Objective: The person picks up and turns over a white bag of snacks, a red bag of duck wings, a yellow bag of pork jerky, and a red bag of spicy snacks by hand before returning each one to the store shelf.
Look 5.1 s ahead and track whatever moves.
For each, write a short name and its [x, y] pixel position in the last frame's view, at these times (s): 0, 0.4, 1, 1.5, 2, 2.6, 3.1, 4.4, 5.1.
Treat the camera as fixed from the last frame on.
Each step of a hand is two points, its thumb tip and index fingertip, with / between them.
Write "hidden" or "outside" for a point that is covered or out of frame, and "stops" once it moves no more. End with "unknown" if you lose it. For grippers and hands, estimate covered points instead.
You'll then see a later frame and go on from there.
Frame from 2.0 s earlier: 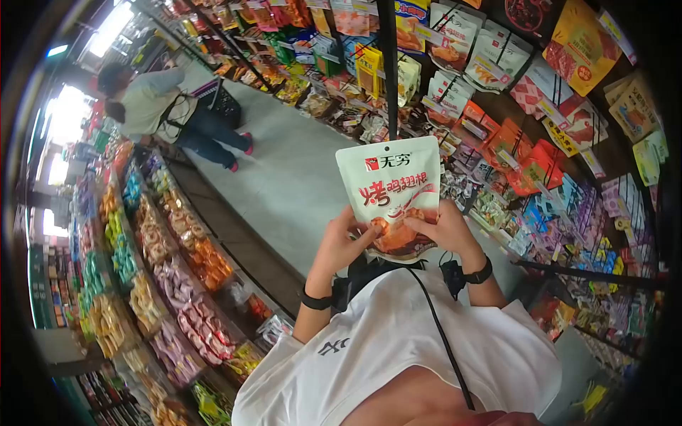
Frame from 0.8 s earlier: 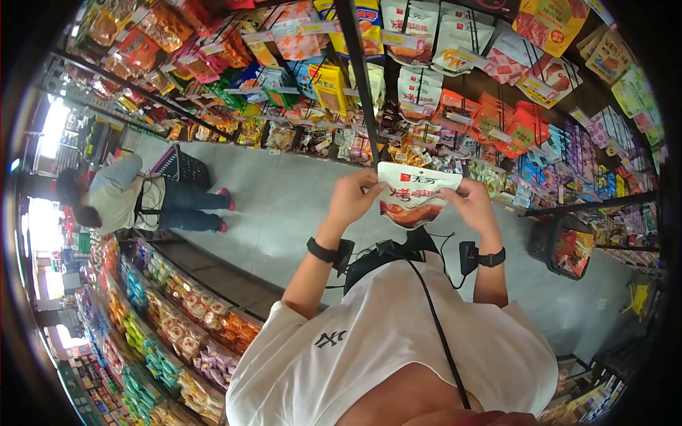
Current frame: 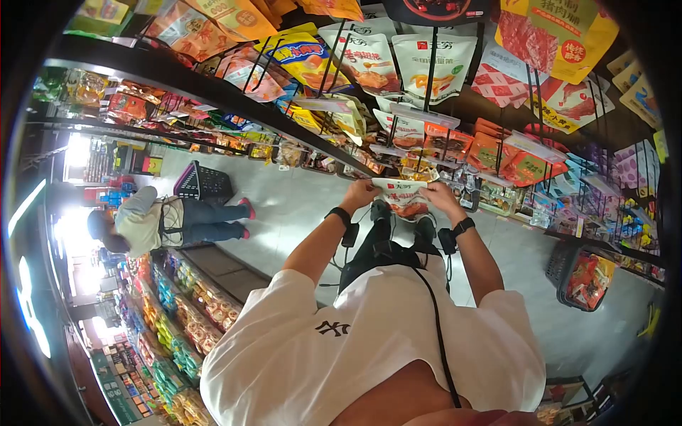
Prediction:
white bag of roasted chicken wings: [403, 196] [404, 176] [394, 159] [396, 161] [395, 158] [396, 138] [396, 138] hidden hidden
left hand: [380, 191]/[377, 188] [388, 172]/[384, 175] [376, 153]/[376, 151] [374, 151]/[376, 150] [376, 145]/[376, 149] [384, 149]/[378, 146] [372, 151]/[373, 148] [590, 370]/[587, 372] unknown
right hand: [418, 189]/[427, 198] [418, 171]/[425, 178] [410, 152]/[412, 157] [411, 153]/[411, 157] [412, 147]/[411, 153] [427, 171]/[425, 174] [523, 275]/[520, 266] [540, 425]/[542, 420] outside/[572, 425]

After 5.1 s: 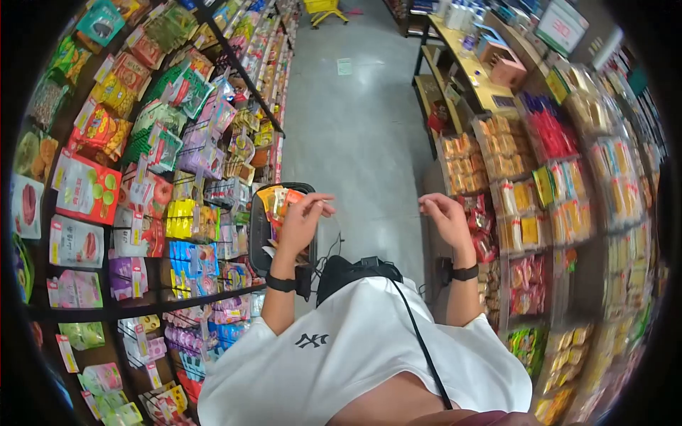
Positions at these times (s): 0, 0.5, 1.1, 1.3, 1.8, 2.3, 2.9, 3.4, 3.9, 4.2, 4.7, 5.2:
orange-red bag of duck wings: [299, 217] [299, 217] [299, 217] [299, 217] [296, 210] [333, 185] [377, 118] [378, 104] [300, 147] [290, 165] [349, 230] [360, 288]
left hand: [321, 203]/[331, 198] [244, 158]/[251, 153] [260, 189]/[259, 186] [289, 177]/[287, 177] [322, 175]/[318, 178] [337, 139]/[340, 164] [380, 76]/[385, 83] [375, 45]/[379, 53] [296, 81]/[300, 91] [285, 101]/[291, 110] [365, 155]/[374, 178] [389, 243]/[398, 267]
right hand: [429, 203]/[423, 203] [325, 122]/[324, 126] [276, 177]/[278, 177] [283, 192]/[280, 191] [290, 200]/[289, 198] [306, 159]/[303, 159] [365, 73]/[363, 78] [361, 50]/[365, 57] [284, 86]/[286, 94] [277, 108]/[279, 115] [343, 159]/[343, 163] [363, 249]/[366, 252]

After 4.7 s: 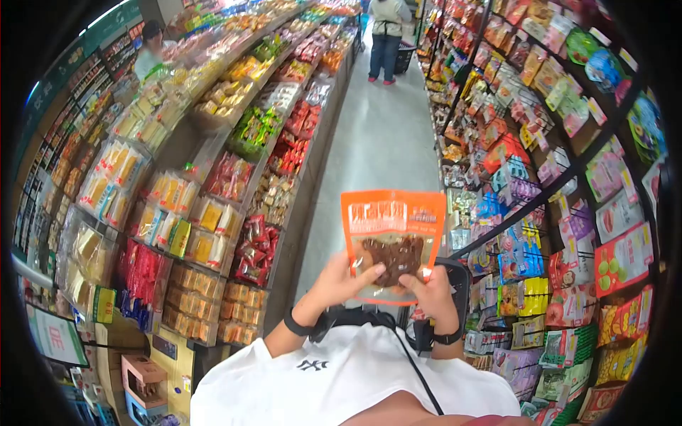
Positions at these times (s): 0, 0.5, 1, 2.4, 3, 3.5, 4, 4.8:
orange-red bag of duck wings: [392, 246] [382, 170] [440, 112] [377, 51] [408, 42] [427, 44] [419, 38] [455, 55]
left hand: [382, 272]/[377, 250] [372, 205]/[366, 190] [442, 144]/[418, 102] [373, 63]/[364, 53] [403, 51]/[396, 44] [422, 53]/[417, 47] [417, 50]/[415, 45] [449, 67]/[451, 71]
right hand: [402, 275]/[399, 278] [393, 204]/[389, 207] [437, 138]/[422, 145] [387, 71]/[387, 71] [413, 56]/[413, 57] [431, 59]/[430, 62] [420, 49]/[422, 51] [461, 68]/[464, 73]

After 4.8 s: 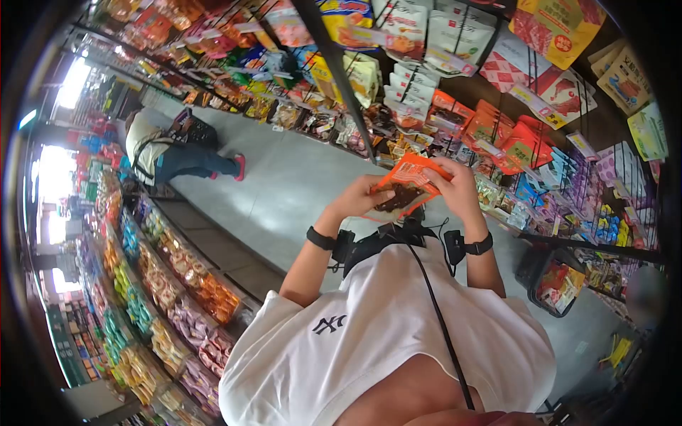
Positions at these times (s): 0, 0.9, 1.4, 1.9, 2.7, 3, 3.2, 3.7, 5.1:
orange-red bag of duck wings: [405, 187] [437, 141] [439, 131] [443, 126] [447, 122] stops
left hand: [393, 194]/[398, 186] [428, 141]/[426, 140] [429, 130]/[429, 131] [439, 116]/[439, 117] [442, 113]/[442, 122] [445, 110]/[442, 122] [444, 107]/[443, 121] [449, 110]/[449, 124] [454, 122]/[454, 133]
right hand: [426, 172]/[431, 163] [451, 143]/[451, 143] [454, 132]/[451, 132] [454, 132]/[450, 128] [454, 126]/[452, 124] [454, 125]/[453, 124] [455, 126]/[453, 126] [454, 123]/[452, 123] [458, 115]/[456, 117]

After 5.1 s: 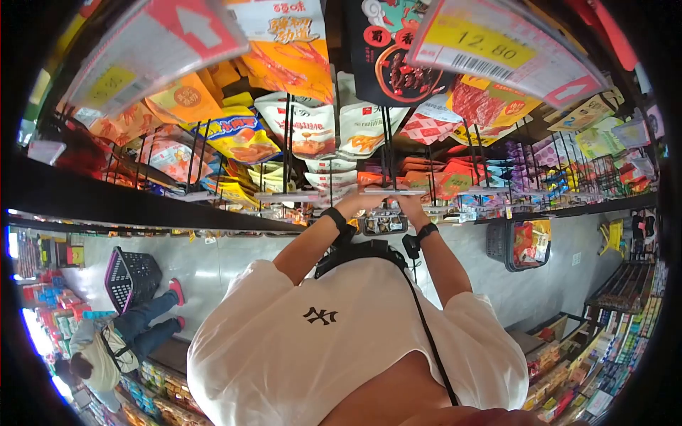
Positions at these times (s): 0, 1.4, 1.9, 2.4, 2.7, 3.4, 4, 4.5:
left hand: [388, 193]/[390, 200] [390, 181]/[390, 183] [373, 186]/[362, 185] [383, 184]/[376, 183] [427, 239]/[420, 230] [520, 319]/[516, 309] [563, 321]/[559, 314] [579, 305]/[574, 299]
right hand: [391, 189]/[389, 188] [513, 269]/[496, 261] [497, 248]/[483, 241] [498, 265]/[487, 257] [517, 283]/[508, 276] [535, 362]/[532, 355] [550, 379]/[548, 375] [588, 333]/[585, 330]

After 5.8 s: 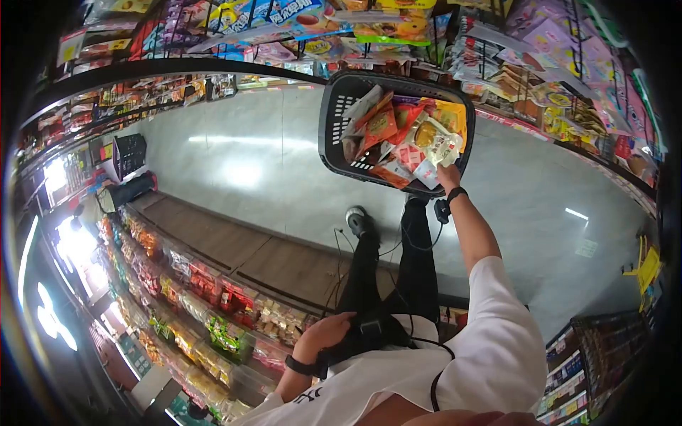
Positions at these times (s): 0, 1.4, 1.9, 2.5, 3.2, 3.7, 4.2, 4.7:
pale yellow snack pouch: [438, 143] [302, 414] outside [289, 419] [195, 368] [152, 322] [121, 273] [112, 256]
left hand: [347, 324]/[353, 314] outside outside outside/[301, 424] [227, 397]/[203, 382] [176, 353]/[158, 337] [128, 298]/[129, 288] [114, 287]/[109, 274]
right hand: [437, 164]/[445, 167] outside/[325, 416] outside outside/[314, 425] [200, 387]/[200, 375] [152, 333]/[155, 322] [123, 282]/[123, 271] [113, 255]/[117, 246]

